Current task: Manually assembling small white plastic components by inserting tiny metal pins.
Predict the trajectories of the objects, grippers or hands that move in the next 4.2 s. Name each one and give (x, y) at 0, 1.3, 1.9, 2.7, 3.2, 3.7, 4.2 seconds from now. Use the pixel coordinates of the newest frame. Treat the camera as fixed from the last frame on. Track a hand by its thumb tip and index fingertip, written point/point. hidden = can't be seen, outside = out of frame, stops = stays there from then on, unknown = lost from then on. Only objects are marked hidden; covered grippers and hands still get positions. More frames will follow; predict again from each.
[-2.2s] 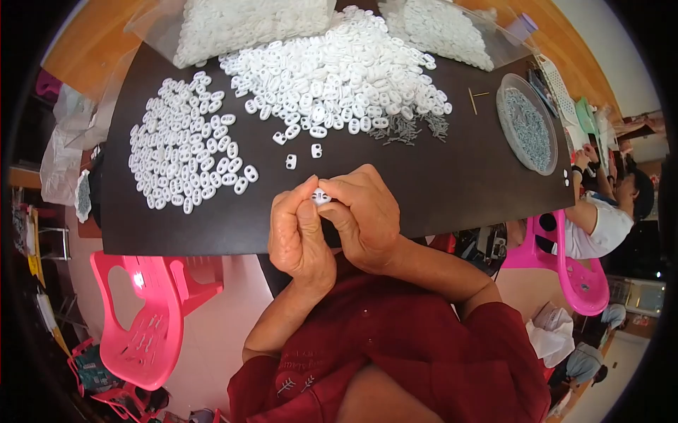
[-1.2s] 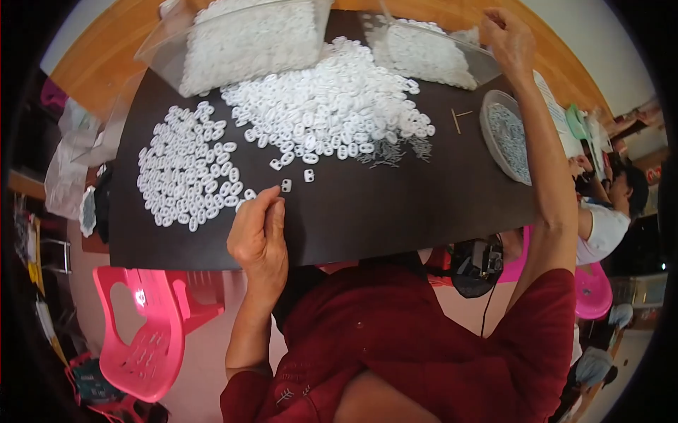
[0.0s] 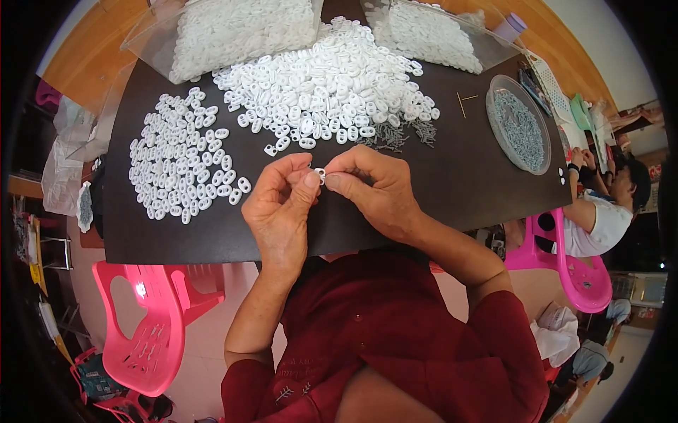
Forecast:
small white plastic base piece: (319, 176) (335, 191) (337, 190) (332, 186) (329, 185) (333, 186) (323, 181)
tiny metal pin: hidden hidden hidden (350, 167) (336, 186) (339, 185) (330, 180)
left hand: (313, 172)/(307, 158) (334, 190)/(334, 188) (336, 190)/(336, 186) (331, 185)/(334, 183) (328, 183)/(332, 180) (333, 185)/(335, 182) (322, 182)/(327, 181)
right hand: (333, 181)/(330, 175) (388, 142)/(386, 138) (383, 158)/(378, 153) (358, 167)/(357, 155) (346, 185)/(345, 173) (345, 186)/(346, 174) (338, 181)/(336, 171)

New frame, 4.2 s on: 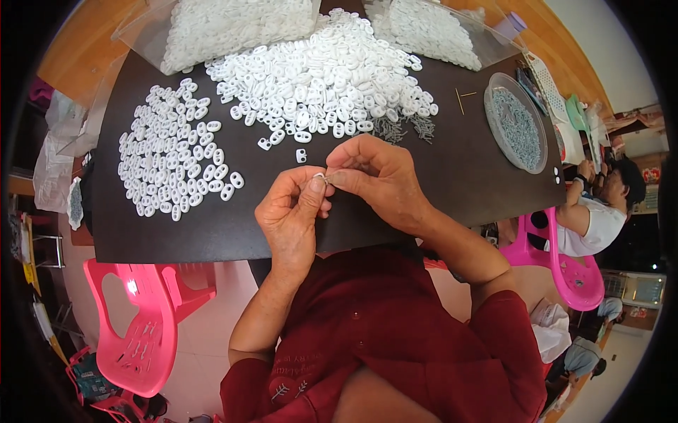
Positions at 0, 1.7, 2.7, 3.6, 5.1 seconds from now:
white oval plastic cap: hidden hidden (337, 177) (332, 170) (324, 180)
right hand: (334, 177)/(332, 166) (368, 129)/(369, 121) (341, 176)/(333, 165) (340, 168)/(334, 159) (337, 184)/(329, 171)

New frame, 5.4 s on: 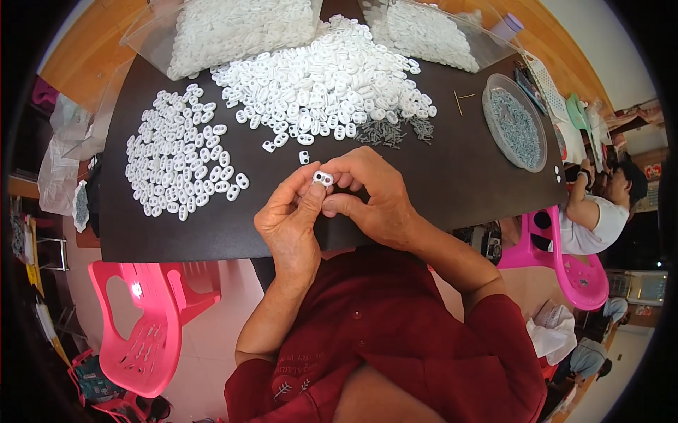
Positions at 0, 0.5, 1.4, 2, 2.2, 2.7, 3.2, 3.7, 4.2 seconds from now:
small white plastic base piece: (322, 186) (326, 191) (323, 190) (319, 191) (318, 195) (316, 193) (428, 73) hidden hidden
white oval plastic cap: (323, 179) (326, 182) (321, 184) (318, 186) (318, 189) (317, 189) (429, 69) hidden hidden
left hand: (318, 182)/(316, 164) (317, 184)/(318, 171) (310, 185)/(310, 172) (302, 191)/(307, 179) (299, 195)/(305, 185) (303, 192)/(308, 184) (288, 194)/(279, 171) (294, 168)/(298, 157) (301, 169)/(303, 162)
right hand: (332, 194)/(329, 174) (333, 195)/(333, 177) (326, 195)/(326, 170) (322, 195)/(327, 174) (322, 198)/(326, 179) (322, 195)/(324, 179) (442, 83)/(442, 71) (416, 72)/(409, 64) (371, 154)/(366, 146)

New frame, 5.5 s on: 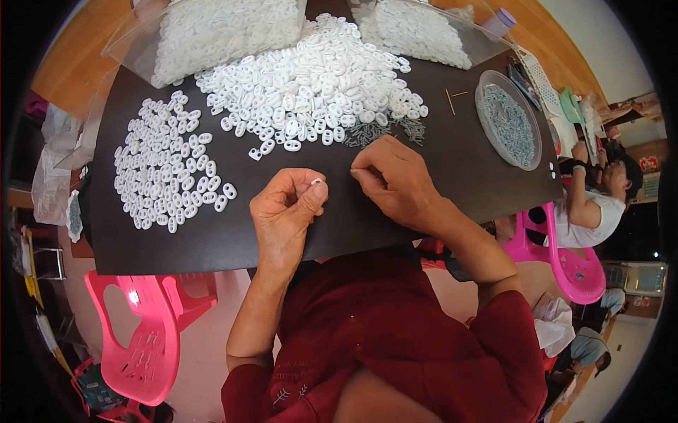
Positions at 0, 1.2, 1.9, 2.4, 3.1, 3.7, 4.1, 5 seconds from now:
small white plastic base piece: (317, 182) (319, 189) (319, 190) (309, 192) (306, 196) (285, 195) (281, 194) (293, 194)
tiny metal pin: hidden (327, 187) (327, 188) (317, 188) (306, 188) (297, 187) (292, 187) (304, 188)
white oval plastic cap: (292, 145) (292, 145) (292, 145) (292, 145) (292, 145) (292, 144) (308, 162) (318, 187)
left hand: (324, 184)/(321, 181) (325, 188)/(325, 184) (326, 190)/(326, 186) (319, 190)/(320, 189) (316, 193)/(316, 189) (295, 191)/(293, 182) (292, 191)/(291, 183) (300, 190)/(300, 182)
right hand: (360, 171)/(362, 167) (337, 189)/(336, 176) (336, 188)/(335, 175) (330, 187)/(329, 176) (324, 188)/(326, 189) (306, 154)/(298, 150) (326, 163)/(316, 154) (321, 188)/(320, 180)

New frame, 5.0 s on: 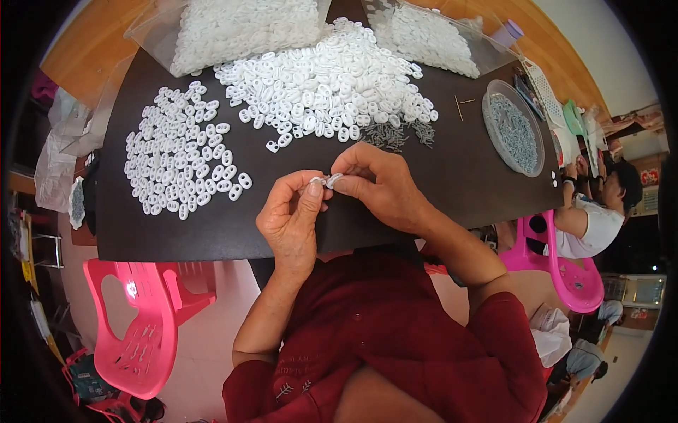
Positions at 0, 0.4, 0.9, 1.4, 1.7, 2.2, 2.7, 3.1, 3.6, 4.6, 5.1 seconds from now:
small white plastic base piece: (317, 181) (316, 180) (323, 182) (323, 186) (323, 186) (321, 186) (323, 185) (328, 188) (332, 190) (357, 242) (363, 229)
white oval plastic cap: (334, 181) (340, 174) (345, 173) (340, 172) (337, 173) (332, 177) (329, 179) (331, 181) (332, 183) (360, 240) (365, 225)
left hand: (317, 182)/(317, 175) (316, 181)/(318, 174) (324, 185)/(324, 175) (326, 189)/(322, 176) (325, 188)/(323, 178) (325, 187)/(323, 179) (328, 189)/(323, 173) (330, 189)/(322, 165) (328, 188)/(325, 169) (349, 246)/(342, 218) (351, 230)/(347, 207)
right hand: (336, 182)/(336, 175) (341, 176)/(336, 168) (348, 171)/(339, 165) (344, 169)/(338, 162) (341, 170)/(335, 164) (339, 174)/(331, 166) (341, 180)/(334, 172) (342, 181)/(334, 172) (341, 200)/(335, 178) (357, 245)/(366, 224) (360, 233)/(372, 207)

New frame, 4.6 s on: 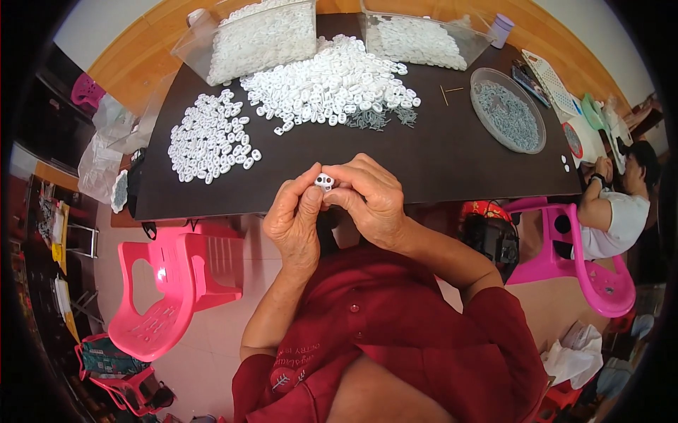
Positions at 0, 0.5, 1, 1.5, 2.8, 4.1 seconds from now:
small white plastic base piece: (325, 187) (329, 176) (364, 147) (392, 137) (337, 140) (387, 65)
white oval plastic cap: (324, 181) (327, 169) (364, 143) (391, 131) (337, 136) (387, 63)
left hand: (318, 188)/(315, 169) (317, 173)/(319, 160) (349, 150)/(348, 138) (379, 135)/(377, 126) (323, 137)/(331, 134) (298, 145)/(298, 133)
right hand: (328, 192)/(329, 168) (330, 182)/(332, 155) (362, 153)/(371, 128) (389, 140)/(398, 118) (336, 141)/(342, 125) (394, 70)/(392, 63)

